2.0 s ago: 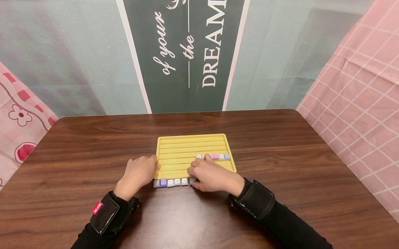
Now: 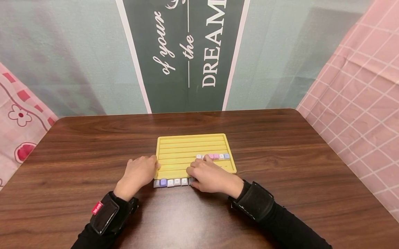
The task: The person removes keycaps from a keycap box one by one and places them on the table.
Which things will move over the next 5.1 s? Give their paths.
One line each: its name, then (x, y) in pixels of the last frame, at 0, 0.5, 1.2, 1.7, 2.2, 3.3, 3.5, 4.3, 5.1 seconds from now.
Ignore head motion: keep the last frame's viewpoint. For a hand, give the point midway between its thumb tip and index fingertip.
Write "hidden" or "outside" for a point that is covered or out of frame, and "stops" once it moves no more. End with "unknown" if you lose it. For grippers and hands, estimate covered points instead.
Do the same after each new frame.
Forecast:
right hand: (197, 185) (197, 185) (197, 185) (196, 184) (196, 184) (198, 168) (198, 166) (203, 163) (202, 161)

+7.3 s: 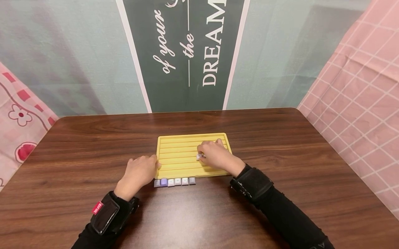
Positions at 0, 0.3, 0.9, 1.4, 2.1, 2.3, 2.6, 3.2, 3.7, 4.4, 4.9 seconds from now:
white keycap: (199, 157) (199, 157) (198, 157) (198, 157) (197, 157) (198, 158) (199, 161) (201, 165) (205, 168) (205, 172) (203, 179)
right hand: (203, 161) (203, 160) (203, 160) (202, 160) (201, 160) (202, 162) (203, 164) (206, 169) (211, 171) (211, 175) (209, 183)

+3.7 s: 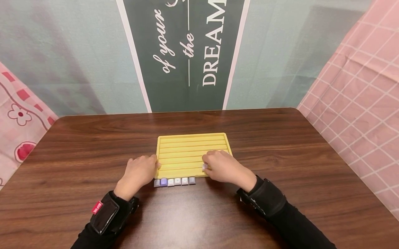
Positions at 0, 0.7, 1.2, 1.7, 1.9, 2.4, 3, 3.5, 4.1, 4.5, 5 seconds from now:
white keycap: (204, 167) (205, 172) (202, 178) (201, 180) stops
right hand: (210, 170) (210, 175) (208, 182) (207, 184) (208, 184) (207, 184) (205, 182) stops

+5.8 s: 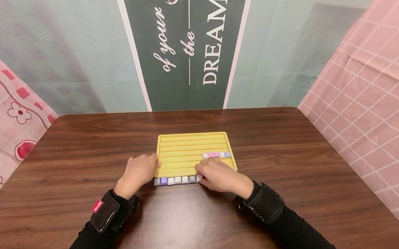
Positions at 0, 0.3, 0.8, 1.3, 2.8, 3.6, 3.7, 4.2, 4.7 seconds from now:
right hand: (205, 180) (205, 180) (205, 182) (205, 182) (203, 170) (206, 162) (206, 162) (209, 162) (208, 158)

